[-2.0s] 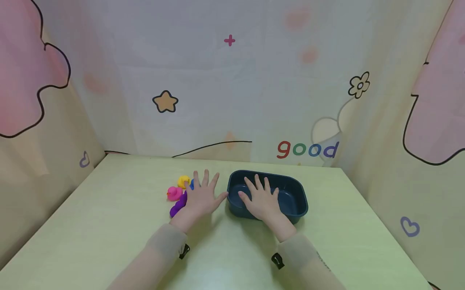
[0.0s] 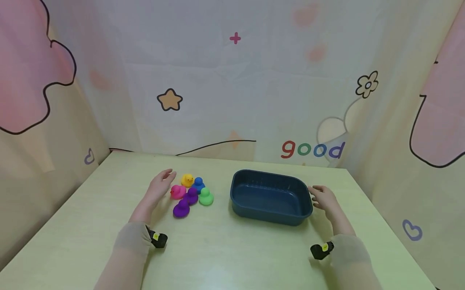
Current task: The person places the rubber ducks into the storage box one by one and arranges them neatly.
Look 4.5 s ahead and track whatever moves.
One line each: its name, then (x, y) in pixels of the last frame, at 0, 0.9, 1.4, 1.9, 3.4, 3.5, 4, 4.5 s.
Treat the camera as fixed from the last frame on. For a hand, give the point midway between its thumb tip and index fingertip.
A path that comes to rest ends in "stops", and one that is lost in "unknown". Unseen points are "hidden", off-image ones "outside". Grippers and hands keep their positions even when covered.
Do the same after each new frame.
dark blue storage box: (271, 197) (268, 198) (263, 203) (261, 205) stops
pink rubber duck: (178, 193) (178, 193) (178, 193) (178, 193) (171, 183) (172, 182) (174, 179) (196, 173)
left hand: (181, 169) (175, 174) (180, 178) (183, 186) (181, 179) (181, 177) (183, 174) (202, 170)
right hand: (308, 183) (299, 187) (294, 190) stops

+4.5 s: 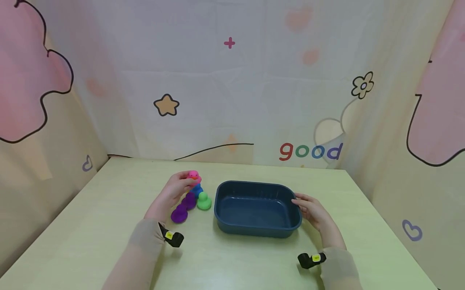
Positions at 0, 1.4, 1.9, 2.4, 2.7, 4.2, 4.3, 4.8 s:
pink rubber duck: (194, 177) (270, 189) (279, 196) (279, 201) (280, 204) stops
left hand: (200, 174) (272, 184) (279, 192) (280, 198) (280, 201) (271, 195) (267, 191) (242, 175)

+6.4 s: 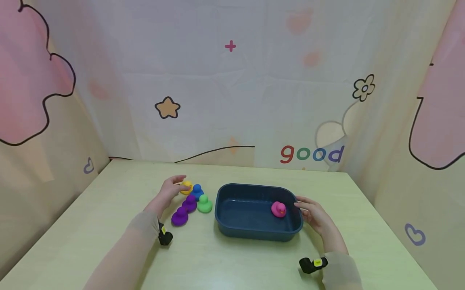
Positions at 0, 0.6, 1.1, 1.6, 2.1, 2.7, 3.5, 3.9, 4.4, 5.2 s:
yellow rubber duck: (187, 188) (186, 187) (187, 187) (185, 186) (184, 184) (185, 179) (200, 175) (216, 173) (234, 175) (261, 189)
left hand: (193, 179) (194, 183) (195, 184) (193, 182) (190, 180) (192, 175) (207, 172) (221, 170) (240, 172) (265, 185)

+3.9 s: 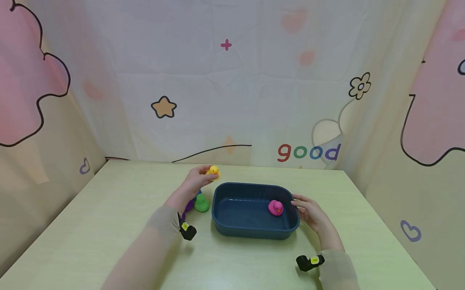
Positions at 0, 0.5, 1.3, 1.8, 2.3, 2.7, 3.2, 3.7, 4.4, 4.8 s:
yellow rubber duck: (213, 172) (231, 174) (258, 188) (262, 193) (263, 200) (263, 205) (262, 207) stops
left hand: (219, 170) (237, 171) (262, 184) (266, 191) (267, 197) (266, 202) (265, 205) (265, 201) (229, 179) (209, 180)

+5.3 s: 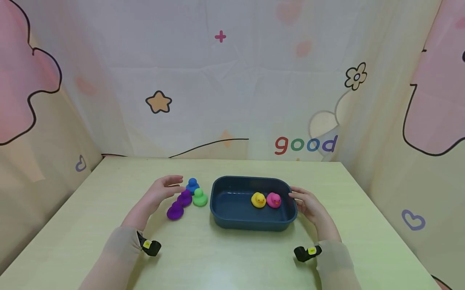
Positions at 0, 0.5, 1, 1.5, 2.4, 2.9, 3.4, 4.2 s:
purple rubber duck: (175, 211) (175, 211) (175, 211) (175, 211) (171, 206) (166, 196) (166, 191) (168, 192)
left hand: (190, 179) (184, 189) (185, 196) (187, 201) (183, 198) (177, 189) (177, 183) (177, 185)

